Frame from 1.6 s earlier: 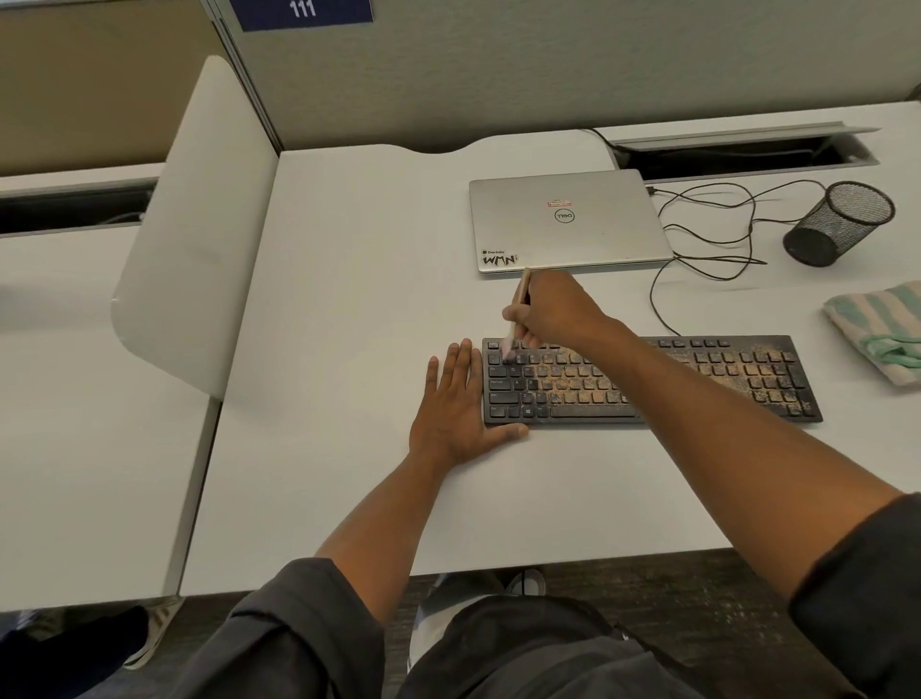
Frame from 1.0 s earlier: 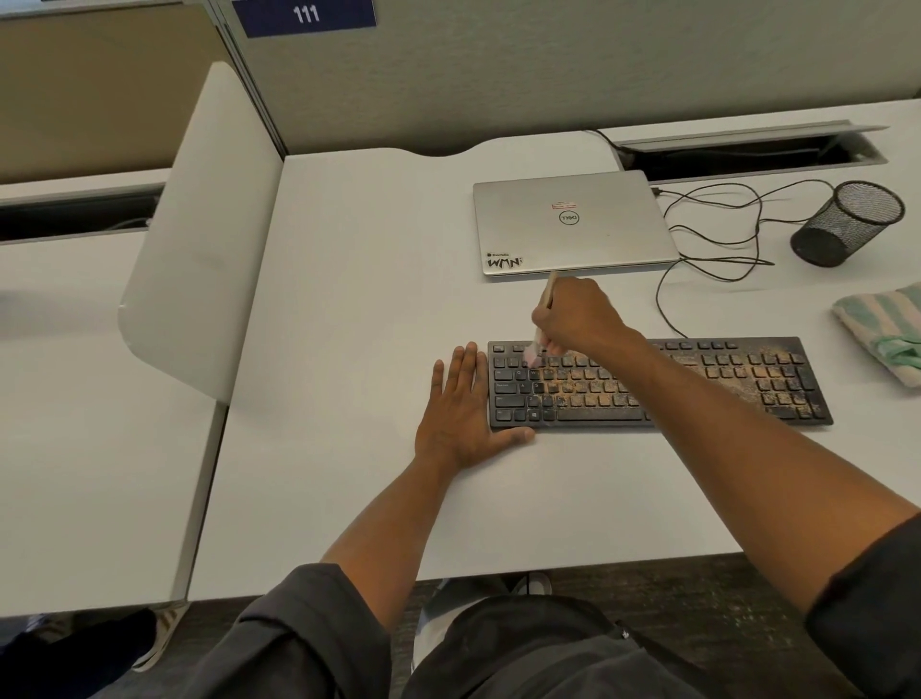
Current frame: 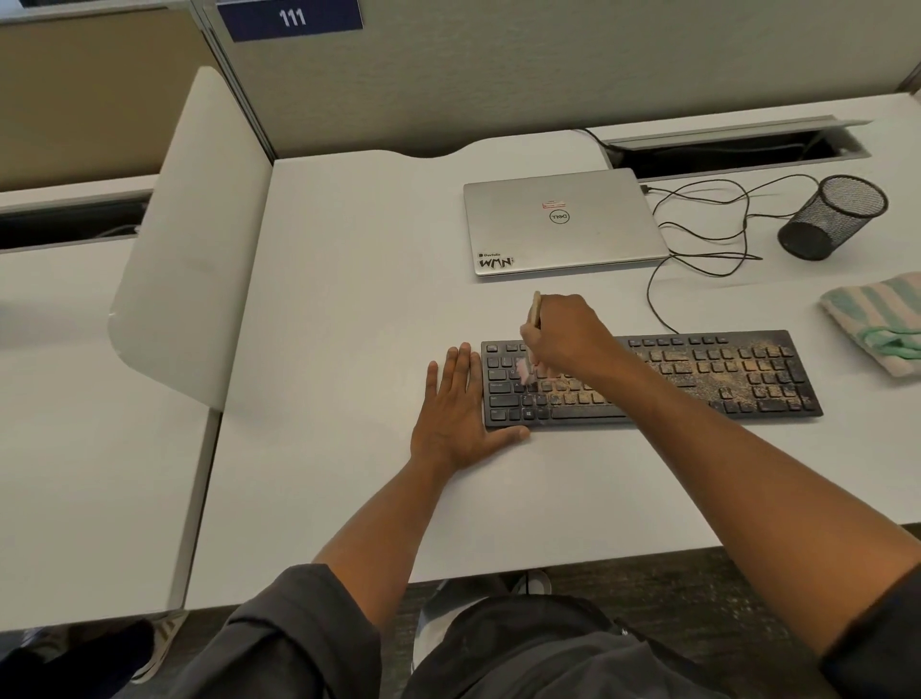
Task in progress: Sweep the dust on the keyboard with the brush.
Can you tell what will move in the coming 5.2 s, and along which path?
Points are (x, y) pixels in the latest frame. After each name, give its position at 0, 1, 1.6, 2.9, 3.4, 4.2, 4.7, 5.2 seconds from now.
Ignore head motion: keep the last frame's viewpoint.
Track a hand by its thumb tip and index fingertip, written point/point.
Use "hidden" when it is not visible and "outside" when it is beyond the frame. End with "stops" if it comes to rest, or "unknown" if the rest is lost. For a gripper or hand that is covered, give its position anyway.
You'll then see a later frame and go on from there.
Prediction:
small wooden-handled brush: (530, 339) (544, 384) (540, 367) (547, 423) (535, 434) (559, 427) (578, 421) (544, 409)
right hand: (528, 329)/(537, 345) (543, 354)/(551, 377) (540, 353)/(538, 367) (530, 433)/(534, 415) (531, 442)/(536, 434) (558, 434)/(562, 431) (568, 428)/(574, 424) (535, 414)/(541, 418)

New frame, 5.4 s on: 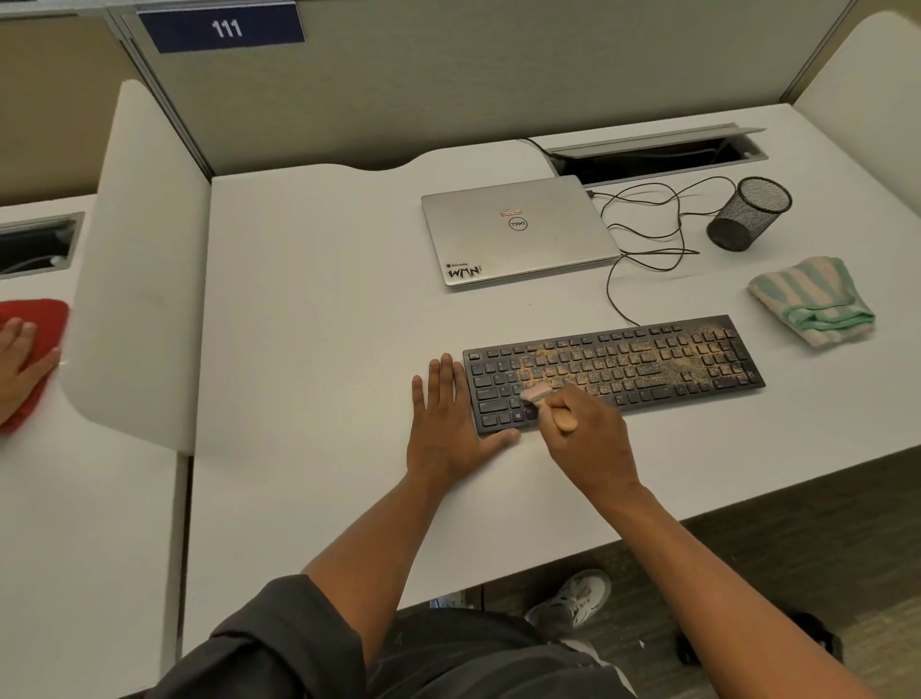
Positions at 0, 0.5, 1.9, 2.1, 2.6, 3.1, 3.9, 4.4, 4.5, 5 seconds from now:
small wooden-handled brush: (550, 405) (534, 408) (533, 367) (538, 354) (538, 343) (550, 320) (567, 324) (561, 331) (557, 338) (540, 349)
right hand: (545, 408)/(549, 411) (528, 416)/(532, 417) (546, 367)/(537, 362) (550, 356)/(544, 350) (550, 342)/(540, 346) (560, 314)/(554, 314) (563, 314)/(572, 320) (552, 324)/(564, 328) (547, 330)/(559, 336) (541, 349)/(548, 350)

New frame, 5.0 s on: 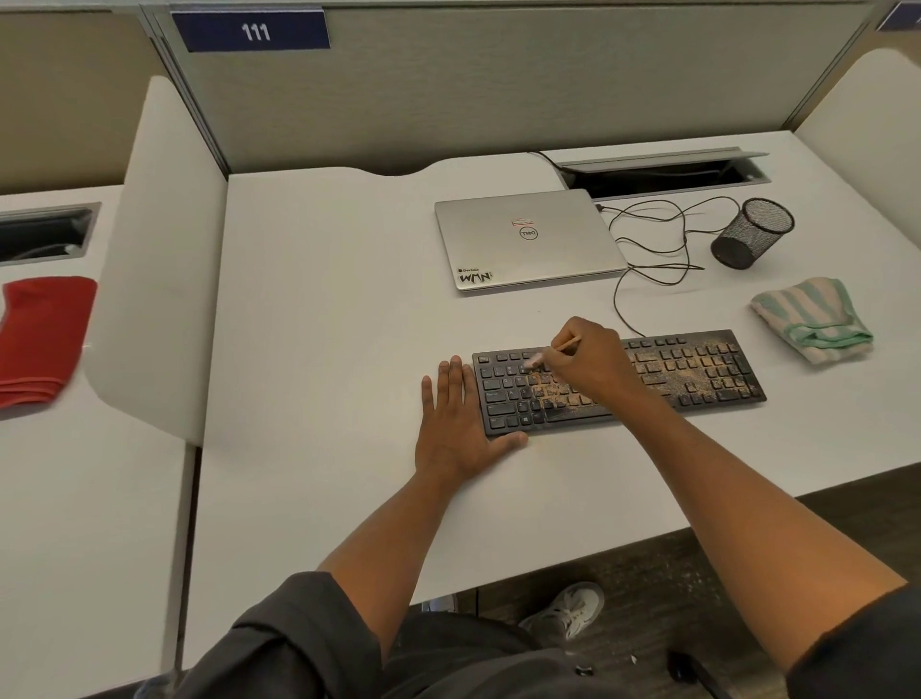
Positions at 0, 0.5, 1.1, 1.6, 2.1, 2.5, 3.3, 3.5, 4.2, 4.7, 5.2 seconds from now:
small wooden-handled brush: (551, 353) (555, 363) (544, 353) (542, 363) (549, 376) (550, 381) (559, 375) (553, 383) (568, 375) (556, 387) (545, 387)
right hand: (552, 354)/(558, 355) (561, 364)/(557, 361) (552, 354)/(544, 352) (545, 361)/(545, 361) (550, 366)/(548, 371) (553, 370)/(550, 373) (561, 365)/(558, 370) (559, 379)/(554, 385) (572, 367)/(568, 374) (562, 369)/(557, 380) (550, 371)/(547, 380)

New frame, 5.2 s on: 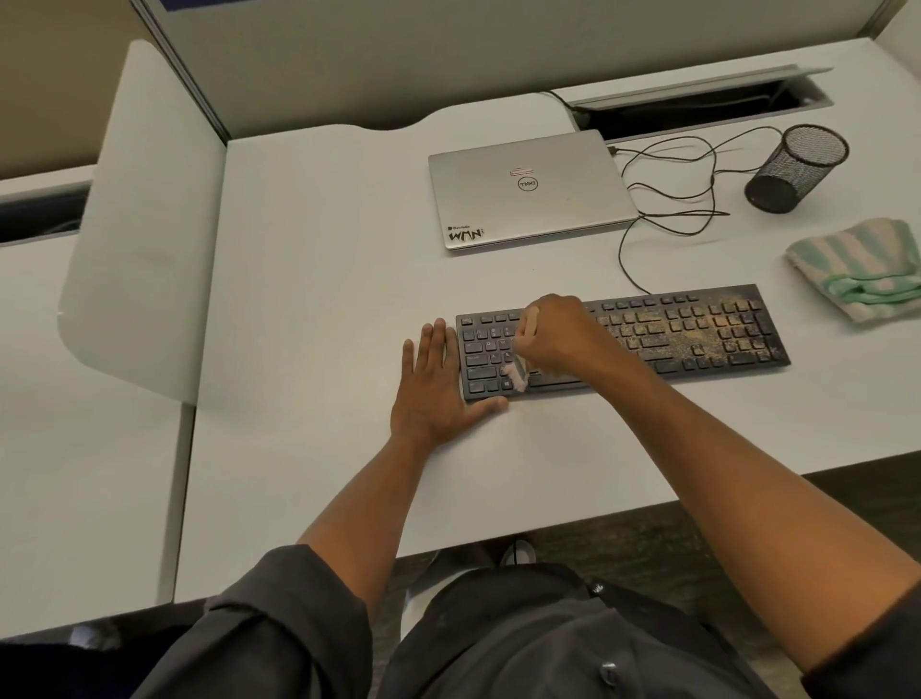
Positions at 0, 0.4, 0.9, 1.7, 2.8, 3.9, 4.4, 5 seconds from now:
small wooden-handled brush: (521, 350) (514, 346) (516, 316) (517, 308) (509, 302) (518, 323) (495, 334) (487, 355)
right hand: (525, 333)/(523, 342) (518, 331)/(511, 335) (518, 317)/(514, 320) (519, 311)/(515, 315) (506, 308)/(508, 316) (522, 320)/(522, 330) (492, 341)/(499, 342) (483, 361)/(490, 364)

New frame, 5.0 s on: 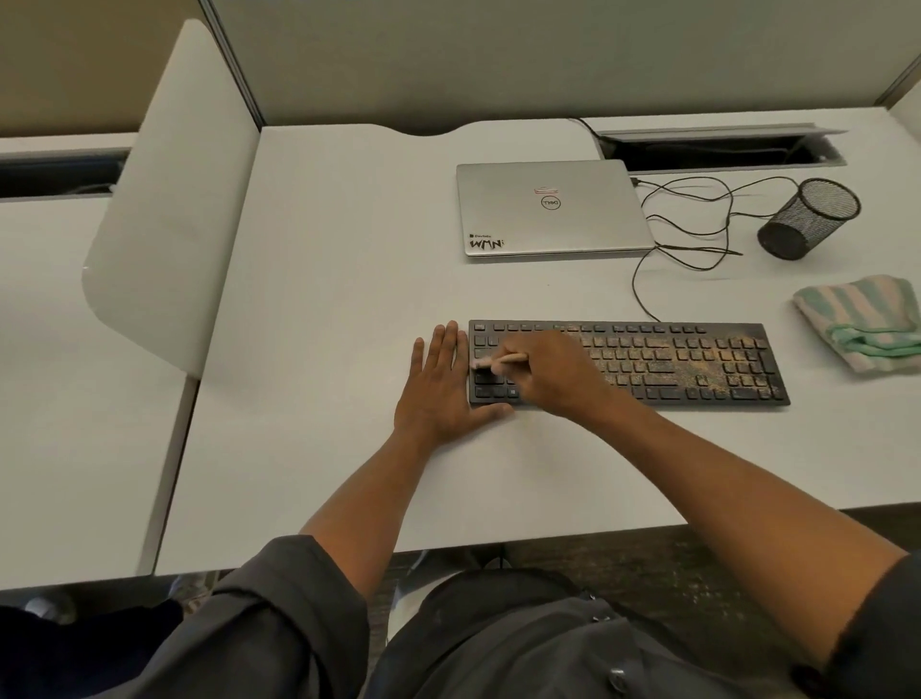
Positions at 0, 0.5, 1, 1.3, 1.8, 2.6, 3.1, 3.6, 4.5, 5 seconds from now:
small wooden-handled brush: (499, 360) (540, 370) (562, 361) (567, 358) (554, 371) (552, 377) (545, 347) (539, 334) (525, 331) (526, 329)
right hand: (496, 366)/(502, 369) (542, 359)/(544, 372) (566, 362)/(551, 361) (577, 354)/(562, 355) (561, 359)/(550, 369) (559, 360)/(549, 378) (551, 330)/(543, 351) (530, 319)/(530, 335) (522, 321)/(515, 336) (522, 322)/(515, 337)

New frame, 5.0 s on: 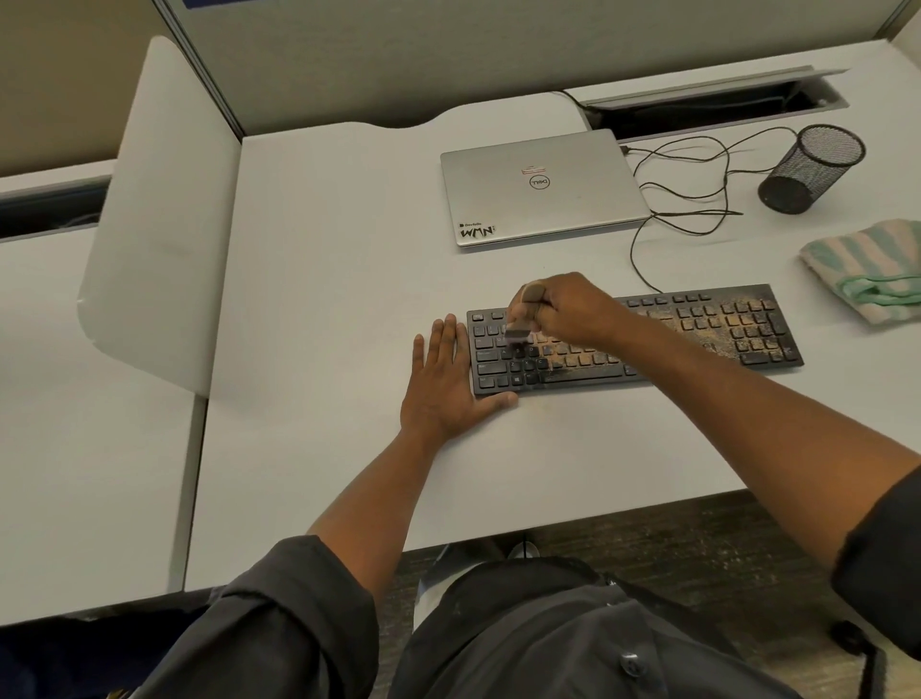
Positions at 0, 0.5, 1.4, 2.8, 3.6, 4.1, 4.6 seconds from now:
small wooden-handled brush: (522, 316) (521, 339) (537, 326) (511, 350) (526, 338) (557, 319) (533, 303)
right hand: (518, 309)/(513, 325) (518, 335)/(514, 347) (531, 319)/(524, 332) (511, 360)/(509, 341) (526, 343)/(528, 334) (547, 310)/(546, 319) (537, 288)/(540, 307)

